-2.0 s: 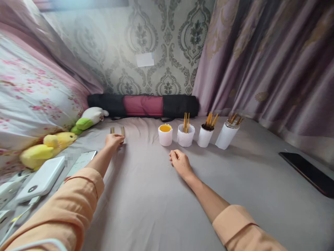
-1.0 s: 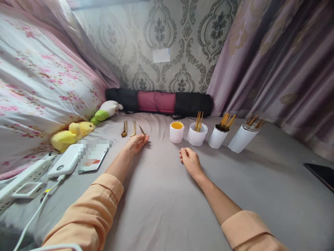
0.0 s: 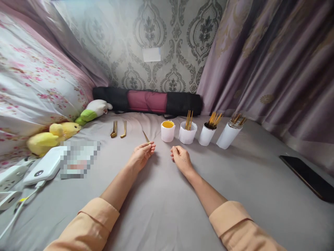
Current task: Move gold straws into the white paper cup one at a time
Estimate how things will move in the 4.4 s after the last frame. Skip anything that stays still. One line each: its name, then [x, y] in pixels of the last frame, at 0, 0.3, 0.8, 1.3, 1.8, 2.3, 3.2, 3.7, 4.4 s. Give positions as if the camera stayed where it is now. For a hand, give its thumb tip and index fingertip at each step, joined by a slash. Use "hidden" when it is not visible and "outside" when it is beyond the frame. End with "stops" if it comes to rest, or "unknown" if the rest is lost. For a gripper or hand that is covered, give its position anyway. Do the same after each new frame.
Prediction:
slim gold spoon-shaped straw: [147, 138] [150, 141] [156, 144] [168, 145] [171, 150] [171, 151] [171, 152] [170, 151] [172, 148]
left hand: [153, 146]/[153, 143] [157, 150]/[158, 146] [162, 157]/[163, 152] [170, 164]/[174, 161] [172, 170]/[177, 167] [173, 171]/[178, 170] [167, 169]/[171, 165] [166, 171]/[169, 163] [167, 168]/[169, 162]
right hand: [174, 147]/[171, 152] [173, 147]/[171, 152] [172, 146]/[170, 150] [174, 142]/[170, 145] [174, 142]/[171, 145] [169, 148]/[170, 145] [170, 147]/[169, 142] [171, 146]/[169, 142] [172, 143]/[173, 137]

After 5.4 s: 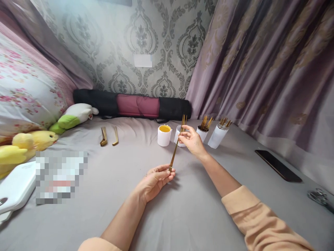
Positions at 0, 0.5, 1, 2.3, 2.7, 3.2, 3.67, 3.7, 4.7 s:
slim gold spoon-shaped straw: [175, 151] [177, 151] [180, 154] [200, 121] [198, 119] [192, 122] [189, 123] [189, 123] [188, 125]
left hand: [171, 172]/[171, 166] [172, 174]/[172, 168] [172, 175]/[172, 168] [165, 167]/[167, 164] stops
right hand: [179, 136]/[181, 127] [182, 135]/[183, 130] [190, 133]/[189, 133] [219, 105]/[219, 105] [213, 102]/[212, 101] [200, 106]/[198, 106] [193, 111]/[191, 110] [193, 111]/[191, 110] [191, 117]/[189, 115]

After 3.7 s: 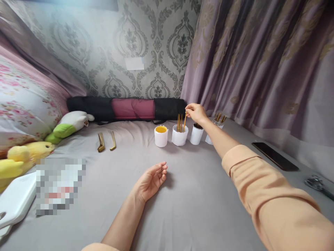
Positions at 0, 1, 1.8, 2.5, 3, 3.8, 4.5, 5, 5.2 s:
left hand: [162, 167]/[164, 163] [162, 166]/[165, 163] [162, 165]/[165, 163] [163, 166]/[165, 163] [164, 166]/[166, 164] [163, 167]/[164, 162] [154, 159]/[154, 157] [139, 149]/[138, 148] [134, 147]/[133, 147]
right hand: [187, 110]/[185, 109] [186, 115]/[184, 114] [185, 117]/[182, 113] [188, 116]/[185, 111] [199, 122]/[194, 126] [171, 143]/[167, 148] [168, 148]/[165, 154] stops

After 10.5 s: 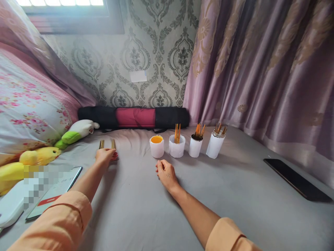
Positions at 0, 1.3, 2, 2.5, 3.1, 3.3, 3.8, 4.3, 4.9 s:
slim gold spoon-shaped straw: [114, 146] [129, 162] [137, 167] [137, 167] [146, 165] [148, 167] stops
left hand: [116, 151]/[117, 151] [135, 171]/[137, 166] [145, 182]/[146, 175] [143, 183]/[148, 175] [148, 188]/[154, 181] [148, 190]/[155, 183] [151, 193]/[159, 188] [154, 192]/[158, 189] [150, 192]/[155, 187]
right hand: [159, 161]/[156, 167] [159, 161]/[157, 167] [156, 162]/[155, 166] [152, 163]/[150, 167] [151, 161]/[149, 164] [152, 160]/[149, 163] [150, 162]/[149, 164] [145, 170]/[148, 164] [146, 169]/[146, 162]

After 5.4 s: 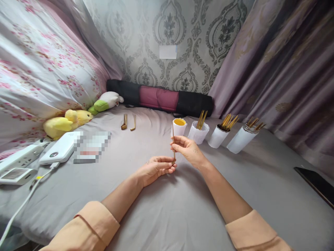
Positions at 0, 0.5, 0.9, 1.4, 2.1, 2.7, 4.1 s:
slim gold spoon-shaped straw: [174, 146] [174, 145] [176, 145] [176, 147] [180, 149] [183, 146] [194, 139]
right hand: [174, 145]/[171, 138] [175, 144]/[173, 137] [176, 144]/[175, 137] [178, 141]/[180, 130] [187, 133]/[191, 124] [190, 133]/[192, 125] [211, 121]/[211, 122]

